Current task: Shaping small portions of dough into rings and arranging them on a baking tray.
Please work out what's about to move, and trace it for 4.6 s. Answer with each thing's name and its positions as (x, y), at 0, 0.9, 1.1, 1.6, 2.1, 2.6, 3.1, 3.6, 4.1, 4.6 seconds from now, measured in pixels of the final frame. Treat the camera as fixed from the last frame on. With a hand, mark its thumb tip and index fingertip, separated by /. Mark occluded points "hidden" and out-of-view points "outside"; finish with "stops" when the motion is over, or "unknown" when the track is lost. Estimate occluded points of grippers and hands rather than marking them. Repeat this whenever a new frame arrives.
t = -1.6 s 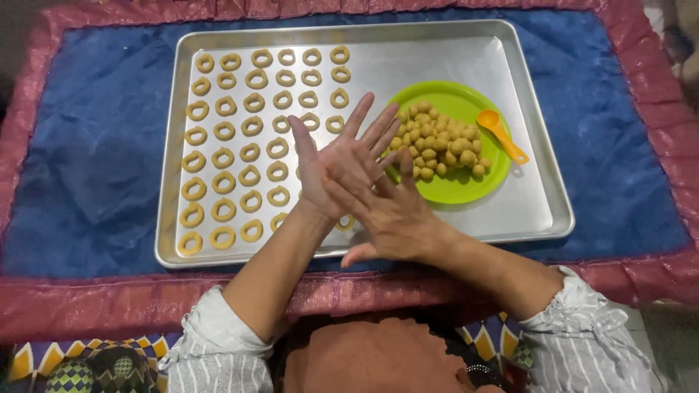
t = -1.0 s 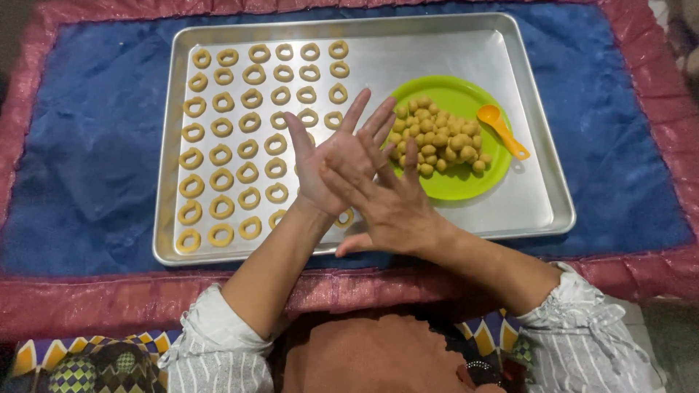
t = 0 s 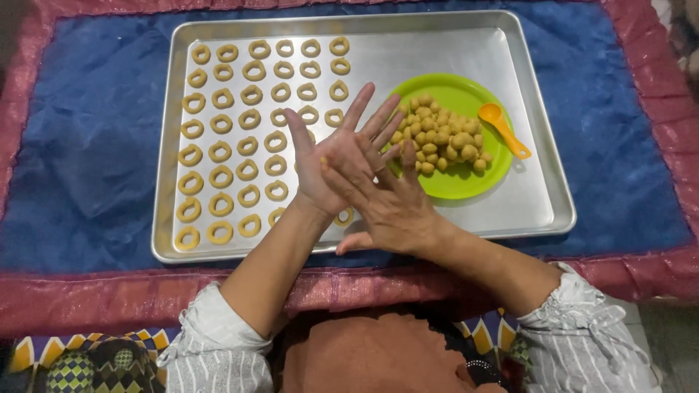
dough piece shaped into a ring: hidden hidden hidden hidden hidden (381, 127) (367, 132) (390, 144) (389, 150) (385, 144)
left hand: (280, 114)/(369, 84) (286, 116)/(375, 91) (285, 115)/(371, 89) (287, 113)/(376, 88) (337, 119)/(407, 114) (380, 125)/(382, 120) (348, 114)/(349, 102) (374, 137)/(380, 129) (378, 142)/(382, 137) (383, 149)/(378, 133)
right hand: (336, 255)/(322, 170) (336, 238)/(336, 150) (332, 220)/(337, 138) (332, 255)/(323, 168) (364, 159)/(365, 147) (374, 158)/(379, 121) (410, 139)/(401, 125) (404, 136)/(401, 126) (390, 144)/(390, 135) (387, 144)/(386, 136)

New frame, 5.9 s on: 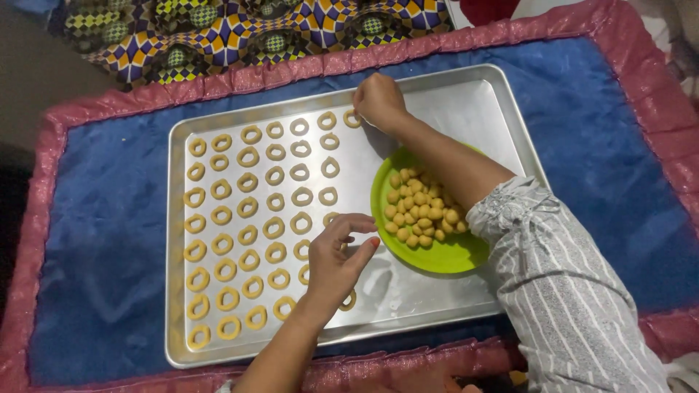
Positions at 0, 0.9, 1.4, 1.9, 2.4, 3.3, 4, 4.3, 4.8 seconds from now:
dough piece shaped into a ring: (353, 118) (344, 171) stops
green plate of dough balls: (437, 207) (437, 207) (437, 207) (437, 228) (443, 234) (443, 238) (447, 239) (455, 260) (452, 299)
metal baking tray: (352, 205) (352, 205) (352, 205) (352, 205) (352, 205) (337, 233) (326, 233) stops
left hand: (375, 245)/(375, 231) (392, 247)/(393, 228) (380, 223)/(393, 213) (370, 245)/(361, 232) (376, 257)/(368, 228) (379, 258)/(370, 220) (386, 256)/(378, 215) (389, 272)/(385, 225) (394, 242)/(405, 207)
right hand: (360, 110)/(357, 113) (420, 207)/(418, 199) (385, 257)/(388, 233) (529, 186)/(527, 178) (531, 187)/(522, 173) (526, 187)/(525, 176) (510, 189)/(511, 175) (511, 187)/(512, 175) (462, 209)/(458, 187)

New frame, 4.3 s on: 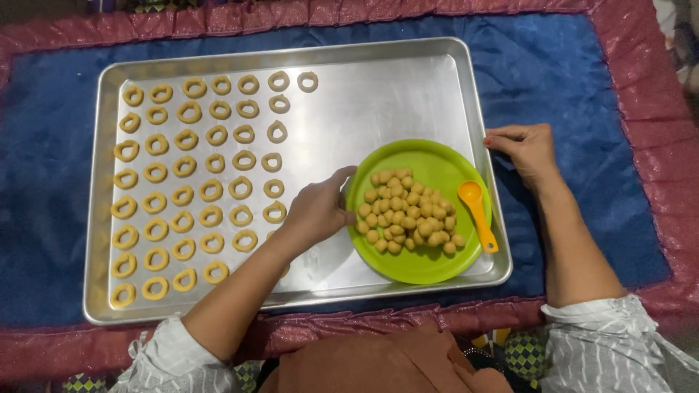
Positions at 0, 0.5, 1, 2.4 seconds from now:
green plate of dough balls: (418, 211) (407, 245) stops
left hand: (350, 218)/(351, 170) (354, 184)/(369, 147) (259, 193)/(334, 141) (256, 186)/(332, 133)
right hand: (484, 142)/(488, 130) (429, 155)/(428, 131) (318, 309)/(319, 215) (315, 285)/(322, 186)

